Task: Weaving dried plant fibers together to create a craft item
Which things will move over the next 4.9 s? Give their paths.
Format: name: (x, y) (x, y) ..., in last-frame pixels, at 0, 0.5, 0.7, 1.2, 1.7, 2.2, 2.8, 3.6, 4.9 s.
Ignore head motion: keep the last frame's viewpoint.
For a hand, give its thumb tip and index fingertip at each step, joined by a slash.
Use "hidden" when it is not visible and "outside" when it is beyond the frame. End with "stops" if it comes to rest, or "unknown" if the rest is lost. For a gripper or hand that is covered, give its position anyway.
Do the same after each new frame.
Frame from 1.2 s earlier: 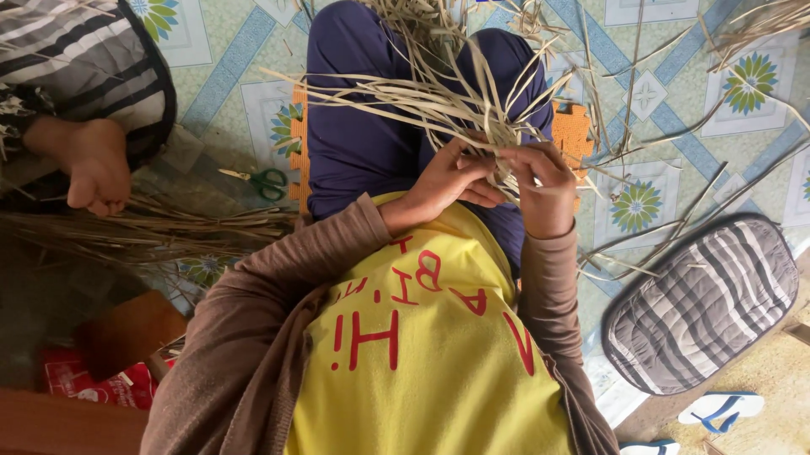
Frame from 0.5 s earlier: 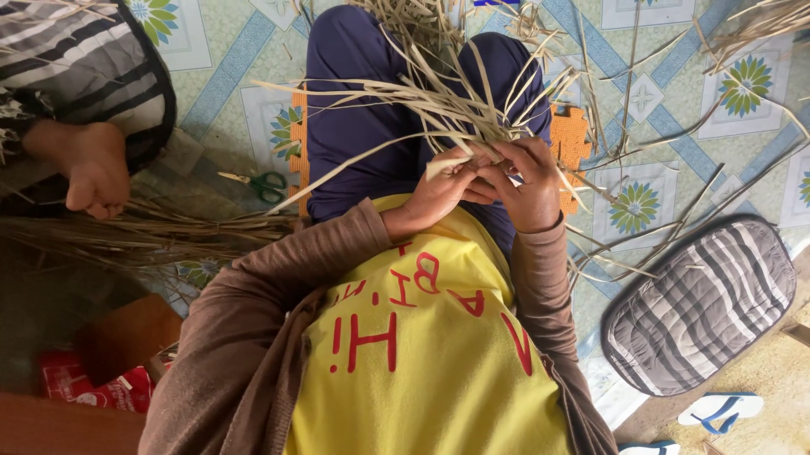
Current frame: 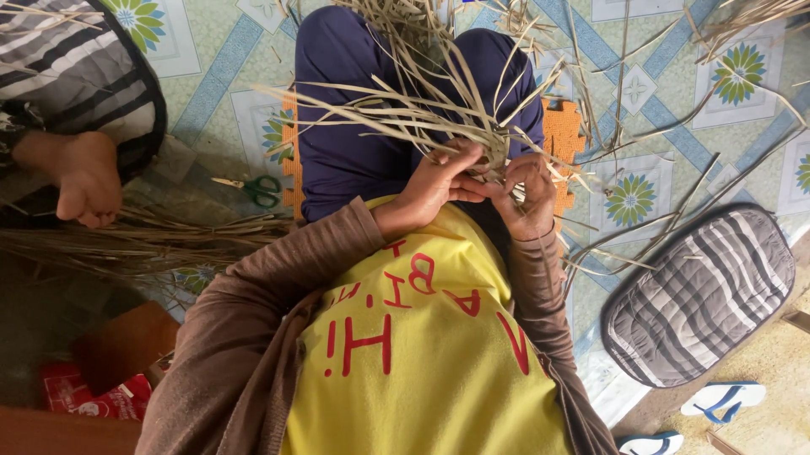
left hand: (477, 154)/(481, 152) (479, 164)/(489, 163) (475, 162)/(488, 158) (489, 168)/(486, 150) (483, 170)/(486, 175) (485, 166)/(482, 164) (478, 158)/(474, 155) (481, 170)/(476, 172) (492, 169)/(485, 164)
right hand: (487, 180)/(502, 184) (495, 166)/(500, 166) (526, 164)/(537, 167) (496, 161)/(497, 149) (477, 187)/(498, 183) (493, 166)/(496, 147) (489, 169)/(504, 145) (481, 174)/(488, 153) (498, 156)/(509, 156)

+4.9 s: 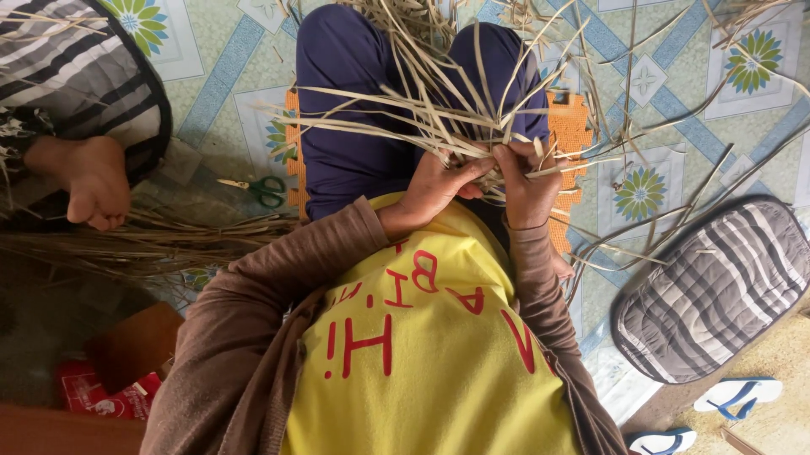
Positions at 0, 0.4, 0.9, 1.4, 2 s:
right hand: (498, 148)/(509, 148) (507, 156)/(503, 147) (494, 161)/(500, 146) (498, 161)/(500, 152) (496, 171)/(506, 169)

